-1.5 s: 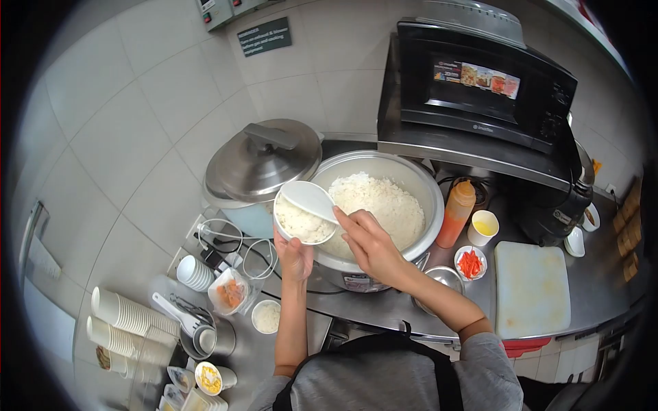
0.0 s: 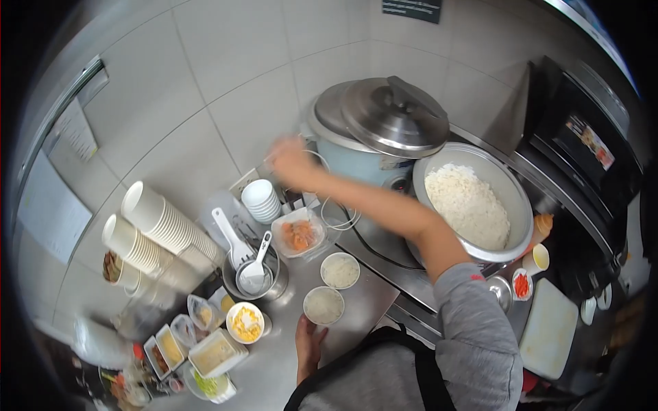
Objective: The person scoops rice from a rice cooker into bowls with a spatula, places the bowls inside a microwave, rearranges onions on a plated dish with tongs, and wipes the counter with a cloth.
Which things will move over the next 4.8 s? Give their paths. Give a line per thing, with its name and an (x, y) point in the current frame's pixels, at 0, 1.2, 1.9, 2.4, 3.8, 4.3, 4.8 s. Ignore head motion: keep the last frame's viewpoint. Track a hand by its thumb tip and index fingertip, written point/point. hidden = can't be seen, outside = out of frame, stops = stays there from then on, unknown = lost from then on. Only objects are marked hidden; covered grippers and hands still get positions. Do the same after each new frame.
white bowl of rice: (324, 306) (324, 305) (324, 305) (324, 305) (330, 304) (435, 341) (616, 194)
white bowl of rice: (340, 270) (340, 270) (340, 270) (340, 270) (340, 276) (490, 330) (612, 193)
steel rice cooker lid with grey handle: (395, 116) (485, 196) (495, 210) stops
left hand: (303, 320)/(308, 312) (360, 330)/(348, 313) (456, 335)/(455, 314) (439, 344)/(431, 326) (340, 320)/(315, 284) (435, 365)/(429, 310) (597, 199)/(598, 153)
right hand: (281, 164)/(279, 159) (508, 189)/(516, 164) (532, 280)/(549, 251) (610, 212)/(617, 221) (352, 295)/(327, 261) (492, 349)/(494, 307) (607, 210)/(621, 178)

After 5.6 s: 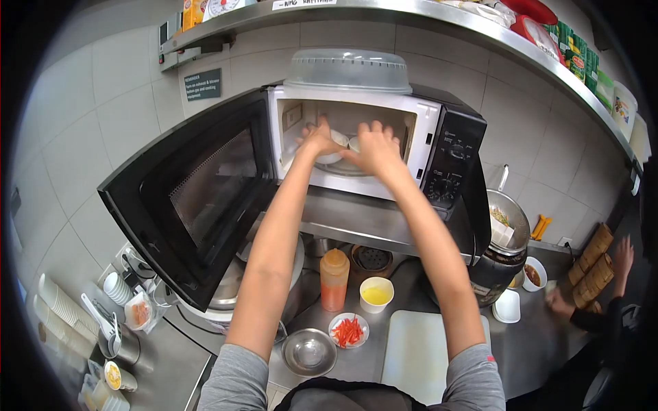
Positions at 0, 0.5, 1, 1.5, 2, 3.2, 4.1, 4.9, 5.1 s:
white bowl of rice: (330, 148) (313, 163) hidden hidden hidden hidden hidden hidden hidden
white bowl of rice: (357, 148) (366, 158) hidden hidden hidden hidden hidden hidden hidden
black microwave door: (195, 195) (207, 178) (336, 150) (338, 149) (338, 149) hidden hidden hidden hidden
left hand: (348, 155)/(319, 115) (393, 319)/(405, 302) (227, 388)/(231, 382) outside/(201, 405) outside unknown
right hand: (348, 156)/(366, 126) (181, 308)/(175, 280) (400, 198)/(416, 178) (446, 186)/(453, 197) (444, 183)/(451, 199) unknown

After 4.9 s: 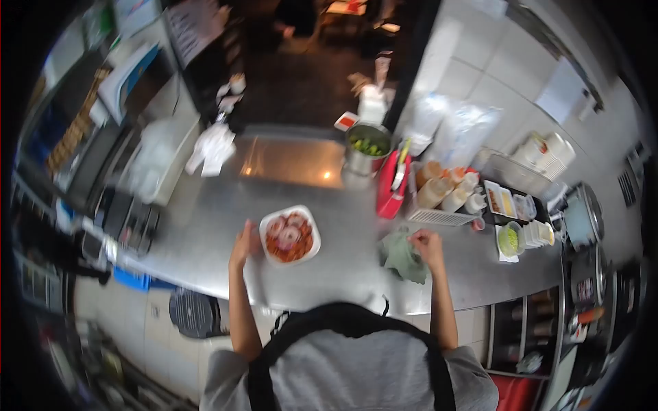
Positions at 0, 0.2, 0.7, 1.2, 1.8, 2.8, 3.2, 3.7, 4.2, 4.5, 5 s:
square white dish of meat with onion rings: (289, 235) (287, 239) (311, 246) (311, 246) (311, 244) (326, 239) (324, 235) (325, 236) (330, 243) stops
green cloth: (402, 256) (393, 238) (347, 227) (349, 231) (350, 230) (362, 245) (363, 227) (359, 233) (365, 235) (366, 244) (366, 250)
left hand: (249, 223)/(257, 230) (257, 227)/(261, 231) (287, 221)/(287, 221) (287, 221)/(287, 222) (285, 223)/(285, 223) (301, 255)/(298, 247) (302, 257)/(302, 249) (303, 259)/(303, 249) (342, 216)/(338, 214) (333, 214)/(326, 212) (317, 219)/(310, 220)
right hand: (411, 238)/(412, 240) (404, 220)/(405, 222) (322, 209)/(316, 208) (333, 216)/(326, 218) (347, 218)/(340, 220) (363, 246)/(362, 241) (375, 223)/(378, 218) (356, 219)/(358, 215) (356, 219)/(358, 215) (357, 236)/(360, 233) (357, 234)/(358, 227)

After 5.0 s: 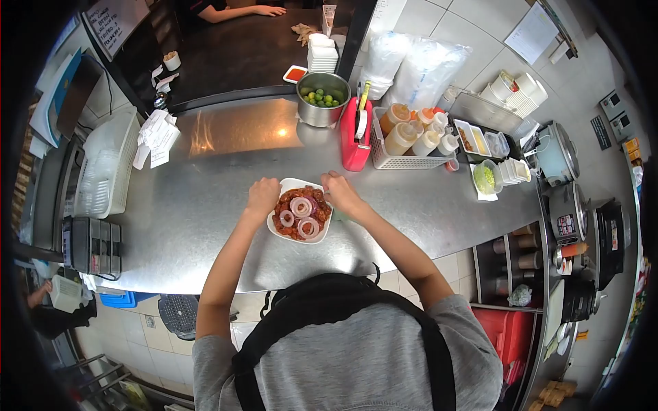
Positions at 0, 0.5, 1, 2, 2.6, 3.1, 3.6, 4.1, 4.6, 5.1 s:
green cloth: (341, 214) (360, 224) (343, 221) (372, 227) (386, 226) (381, 222) (393, 216) (409, 208) stops
metal tongs: hidden hidden hidden hidden hidden hidden hidden hidden (506, 187) (349, 212)
left hand: (281, 187)/(274, 189) (274, 192)/(273, 193) (268, 217)/(267, 206) (407, 207)/(405, 208) (412, 198)/(410, 200) (413, 199)/(411, 200) unknown
right hand: (327, 194)/(327, 187) (360, 208)/(363, 208) (359, 203)/(363, 201) (525, 141)/(524, 141) (531, 134)/(539, 131) (533, 134)/(542, 134) unknown

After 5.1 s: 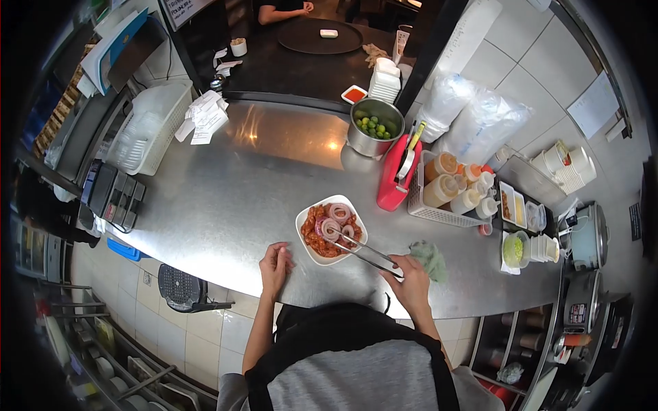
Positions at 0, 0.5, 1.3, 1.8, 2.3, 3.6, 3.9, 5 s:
metal tongs: (365, 253) (368, 251) (380, 237) (378, 245) (390, 246) (391, 229) (390, 240) (554, 234)
left hand: (283, 249)/(287, 247) (283, 248)/(287, 245) (284, 248)/(289, 247) (283, 249)/(288, 248) (281, 225)/(281, 212) (268, 212)/(278, 202) (260, 231)/(269, 219) (275, 201)/(288, 187)
right hand: (384, 273)/(393, 259) (391, 272)/(397, 258) (394, 255)/(399, 240) (394, 261)/(400, 248) (399, 266)/(408, 254) (411, 244)/(418, 234) (414, 255)/(421, 244) (552, 245)/(558, 244)

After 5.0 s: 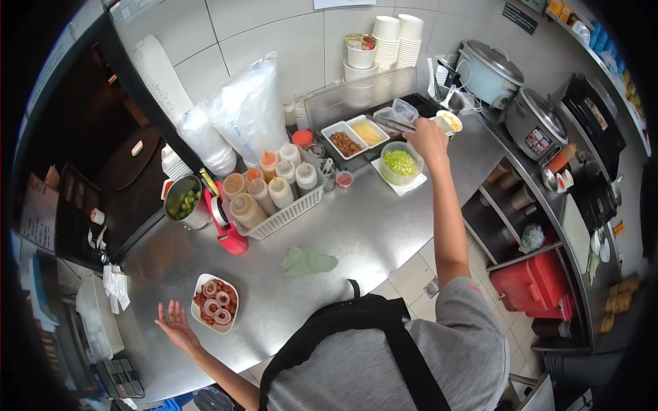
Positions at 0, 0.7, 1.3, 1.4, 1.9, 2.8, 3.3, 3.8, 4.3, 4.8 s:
square white dish of meat with onion rings: (215, 303) (215, 303) (215, 303) (215, 303) (215, 303) (203, 312) (202, 314) (155, 275) (131, 213) (131, 211)
green cloth: (307, 262) (307, 262) (311, 258) (313, 257) (305, 260) (215, 281) (212, 272) (214, 285) stops
metal tongs: (396, 124) (446, 65) hidden hidden hidden hidden hidden hidden hidden hidden
left hand: (155, 321)/(160, 304) (183, 361)/(184, 344) (302, 266)/(289, 254) (304, 265)/(293, 256) (194, 319)/(187, 314) (183, 323)/(186, 319) (193, 333)/(187, 319) (153, 298)/(148, 286) (128, 228)/(127, 224) (196, 286)/(196, 281)
right hand: (404, 136)/(414, 127) (451, 77)/(453, 77) (437, 98)/(439, 95) (432, 97)/(433, 90) (355, 180)/(350, 182) (197, 283)/(196, 279) (204, 271)/(202, 268) (202, 274)/(203, 271) (202, 274)/(203, 271) (201, 263)/(203, 264)

